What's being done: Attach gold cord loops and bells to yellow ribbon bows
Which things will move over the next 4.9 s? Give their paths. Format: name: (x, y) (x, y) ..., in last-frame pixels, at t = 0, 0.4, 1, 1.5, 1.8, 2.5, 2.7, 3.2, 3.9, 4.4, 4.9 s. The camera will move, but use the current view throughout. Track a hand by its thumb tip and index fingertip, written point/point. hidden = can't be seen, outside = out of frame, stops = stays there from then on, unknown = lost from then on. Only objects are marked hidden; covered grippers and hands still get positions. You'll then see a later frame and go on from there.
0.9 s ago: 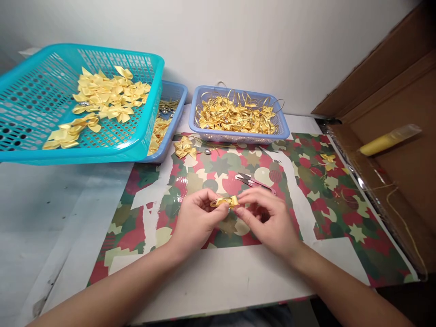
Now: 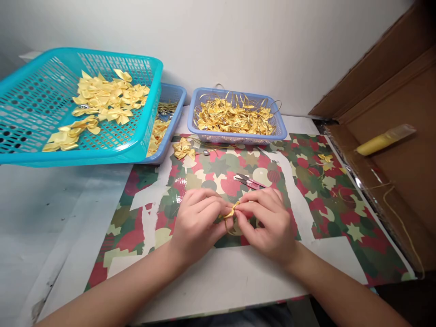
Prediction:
right hand: (242, 210)/(237, 215) (252, 203)/(249, 208) (289, 180)/(287, 187) (287, 177)/(284, 182) (258, 185)/(256, 164) (247, 205)/(247, 213) (246, 208)/(246, 219) (238, 207)/(236, 218) (243, 208)/(238, 216) (239, 211)/(241, 215) (242, 207)/(238, 216)

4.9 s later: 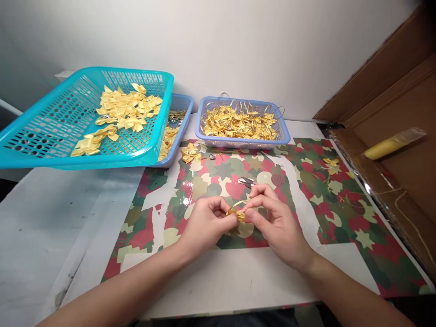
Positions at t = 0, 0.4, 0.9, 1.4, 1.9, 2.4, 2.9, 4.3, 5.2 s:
yellow ribbon bow with gold cord and bell: (238, 215) (237, 211) (239, 206) (237, 204) (238, 208) (239, 208) (239, 209) (239, 204) (239, 203)
left hand: (239, 220)/(230, 220) (236, 216)/(229, 215) (238, 207)/(233, 202) (239, 212)/(235, 207) (237, 215)/(236, 206) (239, 211)/(239, 208) (240, 212)/(238, 209) (235, 203)/(225, 208) (233, 205)/(226, 211)
right hand: (246, 209)/(243, 217) (292, 207)/(285, 217) (250, 228)/(250, 240) (262, 212)/(262, 224) (248, 213)/(248, 223) (246, 213)/(249, 225) (246, 213)/(248, 225) (241, 208)/(240, 217) (243, 209)/(242, 217)

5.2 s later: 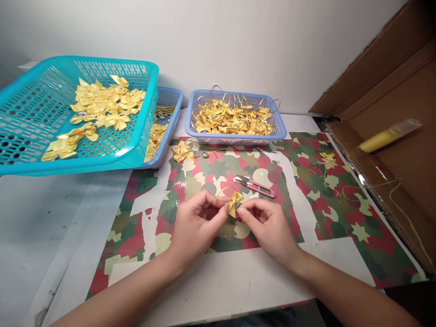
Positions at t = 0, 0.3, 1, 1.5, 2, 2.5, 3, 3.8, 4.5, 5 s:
left hand: (228, 206)/(221, 213) (229, 206)/(223, 212) (228, 203)/(221, 209) (229, 202)/(220, 210) (229, 204)/(221, 211) (229, 201)/(207, 197) (235, 210)/(234, 203) (233, 208)/(233, 205) (232, 209)/(228, 213) (229, 206)/(228, 207)

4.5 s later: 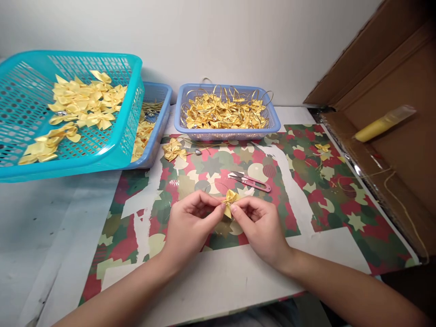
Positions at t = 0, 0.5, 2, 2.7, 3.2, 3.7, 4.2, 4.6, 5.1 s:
left hand: (226, 206)/(221, 210) (222, 203)/(222, 204) (223, 204)/(222, 213) (219, 204)/(219, 212) (219, 200)/(219, 211) (220, 198)/(220, 210) (220, 201)/(221, 210) (220, 206)/(225, 212) (220, 206)/(223, 206)
right hand: (232, 207)/(231, 216) (228, 210)/(229, 217) (225, 215)/(228, 220) (226, 213)/(227, 220) (227, 215)/(228, 220) (227, 213)/(230, 218) (227, 210)/(231, 216) (231, 214)/(232, 220) (232, 211)/(231, 217)

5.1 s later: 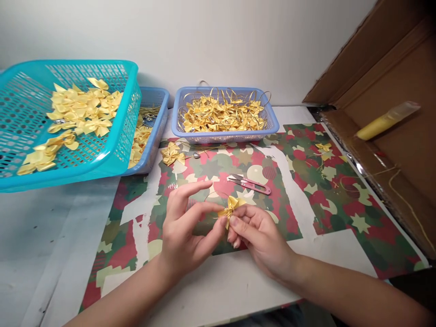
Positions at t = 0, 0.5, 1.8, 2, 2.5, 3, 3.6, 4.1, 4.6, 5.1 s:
yellow ribbon bow with gold cord and bell: (232, 210) (232, 212) (232, 213) (233, 212) (234, 211) (232, 207) (225, 203) (222, 208) (223, 215) (224, 209)
left hand: (219, 211)/(221, 211) (217, 207)/(219, 214) (217, 208)/(217, 218) (218, 210)/(219, 219) (227, 216)/(218, 203) (228, 214)/(228, 217) (222, 206)/(213, 216) (223, 211)/(219, 215) (218, 215)/(223, 221) (217, 211)/(218, 216)
right hand: (230, 216)/(230, 222) (227, 219)/(227, 224) (227, 221)/(224, 225) (227, 221)/(224, 225) (225, 220)/(229, 222) (227, 213)/(227, 218) (226, 216)/(225, 221) (246, 199)/(242, 192) (233, 213)/(226, 222) (264, 200)/(263, 206)

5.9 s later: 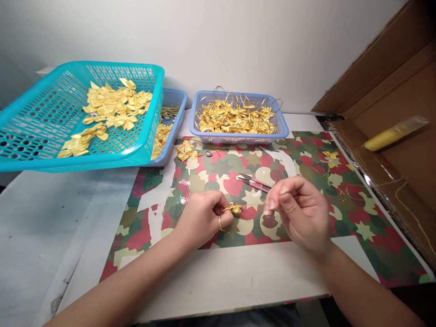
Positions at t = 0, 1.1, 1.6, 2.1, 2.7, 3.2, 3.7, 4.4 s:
left hand: (223, 213)/(225, 217) (229, 187)/(228, 200) (239, 201)/(240, 187) (244, 211)/(243, 217) (239, 204)/(236, 216) (234, 205)/(229, 218) (231, 205)/(229, 220) (229, 214)/(228, 230)
right hand: (280, 192)/(280, 197) (247, 206)/(248, 211) (244, 202)/(245, 208) (242, 203)/(242, 209) (236, 211)/(245, 215) (238, 205)/(245, 209) (237, 205)/(245, 211) (237, 214)/(246, 218)

